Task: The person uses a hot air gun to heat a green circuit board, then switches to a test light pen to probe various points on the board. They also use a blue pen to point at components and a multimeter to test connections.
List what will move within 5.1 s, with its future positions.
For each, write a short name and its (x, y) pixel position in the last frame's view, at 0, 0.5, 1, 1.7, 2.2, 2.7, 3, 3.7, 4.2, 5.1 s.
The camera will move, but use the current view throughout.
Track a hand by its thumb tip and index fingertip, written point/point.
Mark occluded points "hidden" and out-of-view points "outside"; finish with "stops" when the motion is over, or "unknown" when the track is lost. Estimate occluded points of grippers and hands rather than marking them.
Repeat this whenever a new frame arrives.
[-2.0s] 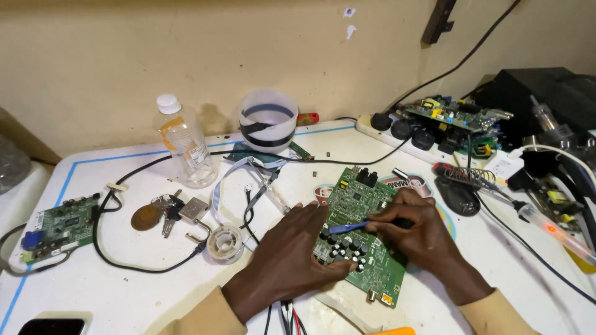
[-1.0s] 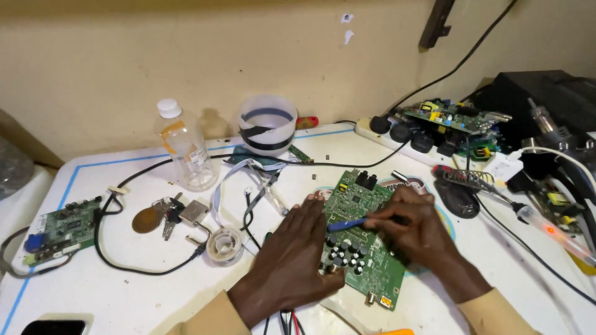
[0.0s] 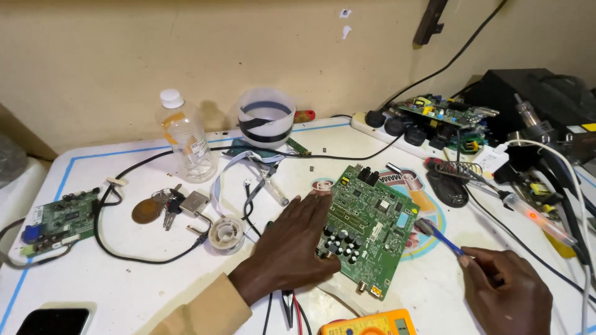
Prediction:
large green circuit board: (367, 230) (360, 233) (371, 226) (375, 214) (353, 198) (347, 192) (346, 191) (337, 179) (342, 181) (341, 182)
soldering iron with clear glowing handle: (513, 201) (532, 224) (557, 255) (505, 245) (414, 190) (374, 182) (396, 190) (381, 180) (391, 194) (418, 232)
left hand: (340, 261)/(333, 194) (340, 233)/(324, 201) (265, 182)/(267, 156) (340, 260)/(317, 208) (324, 232)/(306, 199) (318, 232)/(300, 195) (317, 233)/(302, 201) (315, 224)/(302, 191) (319, 226)/(308, 191) (319, 227)/(308, 195)

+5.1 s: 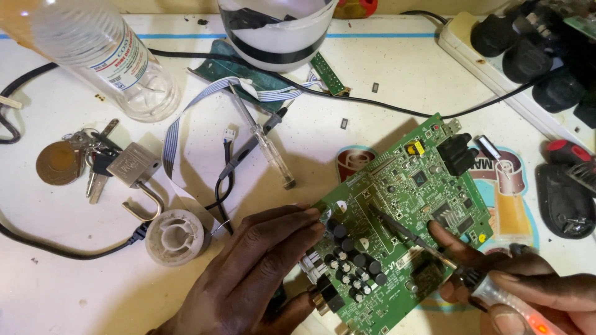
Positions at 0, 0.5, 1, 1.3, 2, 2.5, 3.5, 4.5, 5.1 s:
large green circuit board: (393, 228) (393, 228) (394, 228) (394, 229) (395, 230) (395, 229) (395, 229) (416, 255) (402, 257)
soldering iron with clear glowing handle: (491, 291) (488, 290) (488, 291) (487, 291) (481, 294) (484, 294) (484, 293) (495, 259) outside
left hand: (324, 294)/(316, 226) (323, 293)/(316, 227) (324, 296)/(320, 227) (325, 296)/(319, 226) (326, 294)/(321, 226) (324, 293)/(321, 227) (320, 291)/(322, 226) outside/(342, 237) (335, 188)/(348, 186)
right hand: (486, 288)/(462, 221) (483, 277)/(456, 224) (499, 298)/(472, 234) (500, 304)/(487, 259) (492, 312)/(476, 246) (480, 305)/(467, 284) (487, 295)/(454, 245) (512, 269)/(500, 243) outside

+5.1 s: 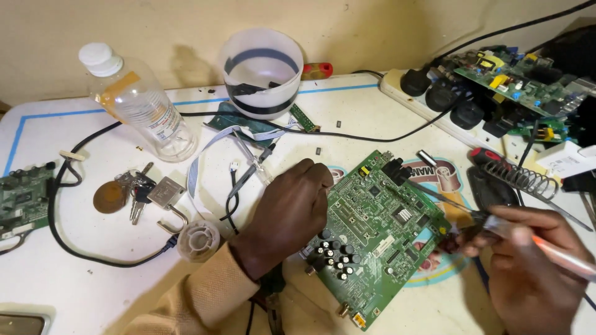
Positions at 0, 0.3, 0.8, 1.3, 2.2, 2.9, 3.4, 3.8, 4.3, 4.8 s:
soldering iron with clear glowing handle: (498, 226) (553, 274) (541, 307) (427, 233) (427, 245) (428, 246) (429, 244) stops
left hand: (316, 192)/(325, 191) (322, 189)/(330, 184) (327, 189)/(332, 189) (323, 184)/(339, 178) (332, 190)/(341, 180) stops
right hand: (519, 234)/(501, 215) (561, 272)/(550, 257) (547, 317)/(549, 295) (434, 238)/(431, 224) (434, 249)/(440, 237) (436, 254)/(440, 238) (440, 250)/(442, 235) stops

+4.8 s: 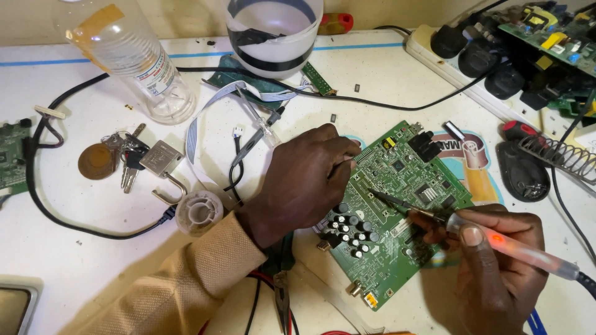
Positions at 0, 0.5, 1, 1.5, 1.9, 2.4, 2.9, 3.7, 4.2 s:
soldering iron with clear glowing handle: (459, 223) (456, 222) (454, 220) (450, 220) (473, 234) (469, 227) (461, 225) (455, 229) (456, 232)
left hand: (351, 165)/(359, 153) (350, 163)/(359, 153) (350, 163)/(358, 152) (350, 162)/(358, 152) (366, 177)/(361, 150) (359, 171)/(360, 149) (345, 162)/(361, 150) (351, 163)/(360, 151) (356, 168)/(361, 150)
right hand: (472, 231)/(474, 220) (468, 227)/(472, 216) (465, 225)/(469, 216) (461, 225)/(463, 211) (489, 242)/(490, 227) (485, 234)/(485, 220) (477, 228)/(476, 217) (465, 233)/(465, 219) (469, 236)/(470, 220)

